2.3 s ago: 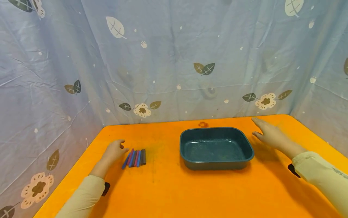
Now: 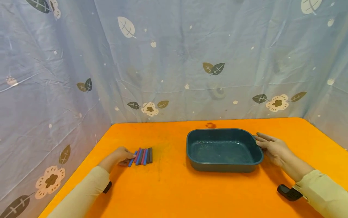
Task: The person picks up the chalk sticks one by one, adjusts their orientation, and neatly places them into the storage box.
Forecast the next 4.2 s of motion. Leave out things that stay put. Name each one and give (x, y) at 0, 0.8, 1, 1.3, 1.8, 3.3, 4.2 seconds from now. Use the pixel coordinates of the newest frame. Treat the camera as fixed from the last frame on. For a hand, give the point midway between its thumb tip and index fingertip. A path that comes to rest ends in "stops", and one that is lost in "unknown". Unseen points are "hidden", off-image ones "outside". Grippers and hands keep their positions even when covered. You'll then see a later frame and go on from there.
blue chalk stick: (133, 159) (130, 159) (129, 158) (134, 155) (150, 152) (189, 144) (206, 138)
left hand: (133, 157) (131, 157) (130, 156) (134, 154) (151, 150) (191, 142) (209, 136)

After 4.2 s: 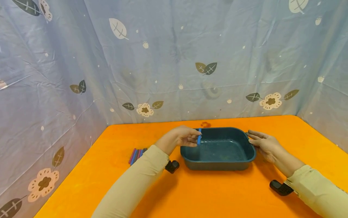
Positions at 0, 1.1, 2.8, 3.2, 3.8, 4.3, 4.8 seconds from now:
blue chalk stick: (199, 137) (215, 134) (237, 150) stops
left hand: (202, 135) (217, 131) unknown

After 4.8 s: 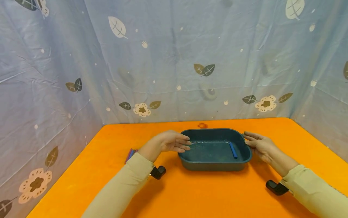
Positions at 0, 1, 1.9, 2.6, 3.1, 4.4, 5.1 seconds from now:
pink chalk stick: (129, 156) (129, 156) (129, 156) (129, 156) (129, 156) (125, 155) (136, 151)
left hand: (190, 139) (161, 141) (137, 146) (127, 148) (126, 154) (128, 155) (138, 151)

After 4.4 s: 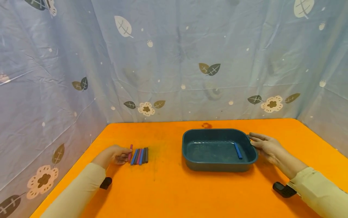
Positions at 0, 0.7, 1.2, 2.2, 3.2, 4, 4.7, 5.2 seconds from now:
pink chalk stick: (130, 153) (141, 150) (152, 149) (172, 147) (188, 142) (200, 138) (211, 131) (216, 130)
left hand: (132, 154) (142, 150) (153, 148) (174, 147) (190, 142) (204, 138) (213, 130) (219, 130)

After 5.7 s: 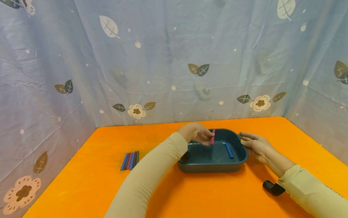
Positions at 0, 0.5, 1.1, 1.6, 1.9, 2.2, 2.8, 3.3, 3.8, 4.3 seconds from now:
pink chalk stick: (213, 136) (219, 144) (223, 148) (225, 151) stops
left hand: (216, 137) (222, 145) (226, 149) (226, 151) (224, 147) (222, 138) (205, 132) (190, 137) (175, 140) (166, 143)

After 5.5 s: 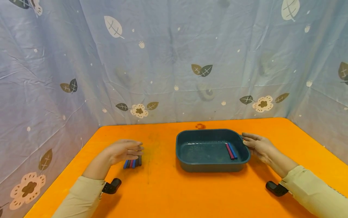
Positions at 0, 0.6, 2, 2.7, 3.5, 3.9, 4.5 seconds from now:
blue chalk stick: (126, 164) (126, 164) (126, 161) (126, 161) (124, 156) (132, 155) (146, 153)
left hand: (141, 144) (129, 147) (128, 159) (126, 158) (126, 155) (133, 152) (147, 151)

